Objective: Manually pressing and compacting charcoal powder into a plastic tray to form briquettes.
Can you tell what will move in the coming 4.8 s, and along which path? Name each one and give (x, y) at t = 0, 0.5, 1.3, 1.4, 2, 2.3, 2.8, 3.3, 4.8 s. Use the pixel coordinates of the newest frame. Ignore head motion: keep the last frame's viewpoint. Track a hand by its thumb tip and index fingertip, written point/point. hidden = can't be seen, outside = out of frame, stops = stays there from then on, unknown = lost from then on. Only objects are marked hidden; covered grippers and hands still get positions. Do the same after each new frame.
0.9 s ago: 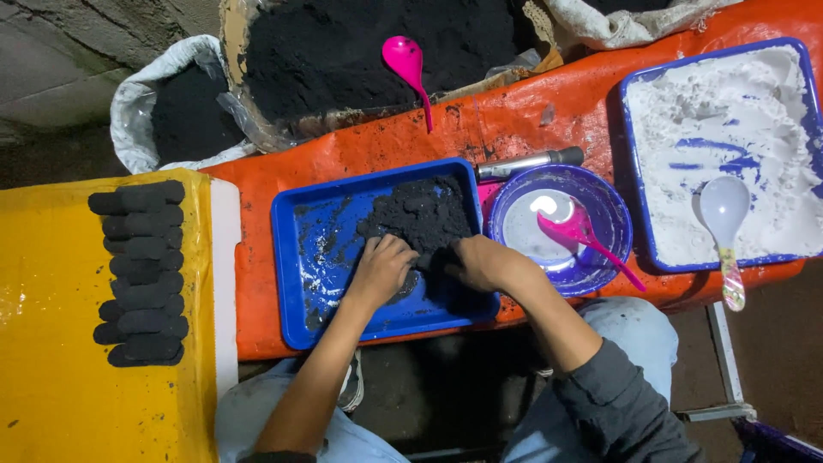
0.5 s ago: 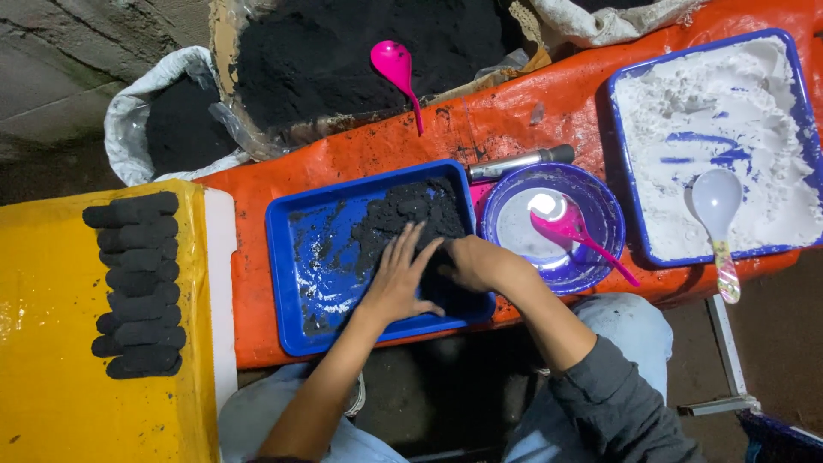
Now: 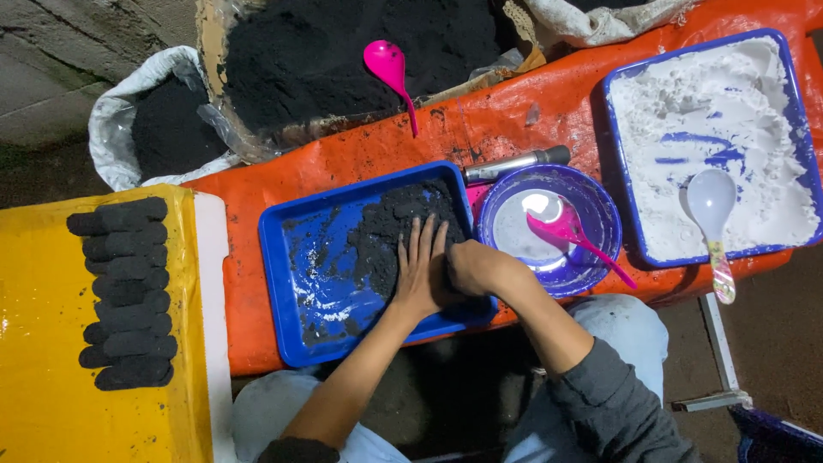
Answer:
damp black charcoal mixture: (409, 235) (416, 239) (400, 237) (396, 235) (392, 233) (394, 237) (391, 239) (388, 258) (383, 249)
left hand: (473, 298)/(445, 224) (410, 268)/(426, 237) (368, 237)/(363, 211) (361, 233)/(358, 208) (363, 227)/(356, 206) (361, 221)/(361, 201) (370, 224)/(381, 210) (366, 230)/(378, 234) (347, 243)/(350, 223)
right hand: (454, 282)/(462, 280) (442, 269)/(442, 254) (412, 236)/(438, 204) (418, 221)/(435, 195) (391, 217)/(427, 180) (401, 209)/(414, 185) (384, 228)/(386, 221) (386, 237)/(399, 246) (378, 272)/(406, 215)

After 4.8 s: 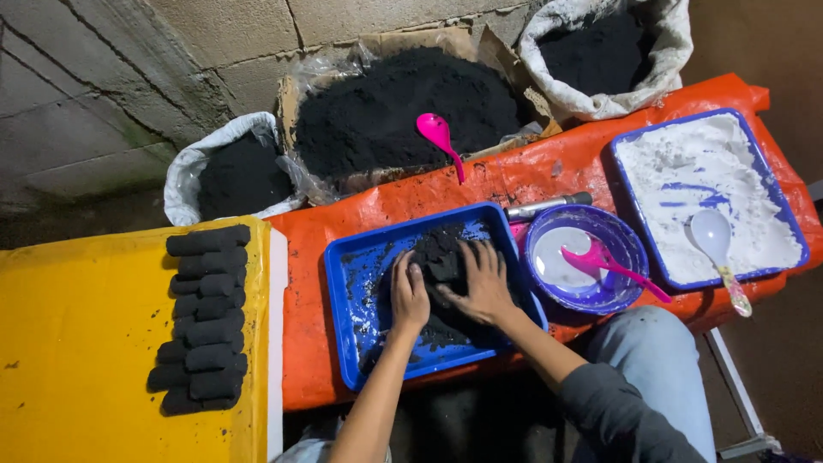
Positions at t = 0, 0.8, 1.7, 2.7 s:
left hand: (413, 266)/(412, 250) (431, 259)/(431, 240) (407, 277)/(413, 263) (395, 278)/(398, 265)
right hand: (438, 293)/(461, 244) (437, 284)/(440, 269) (429, 289)/(435, 273) (419, 291)/(417, 262)

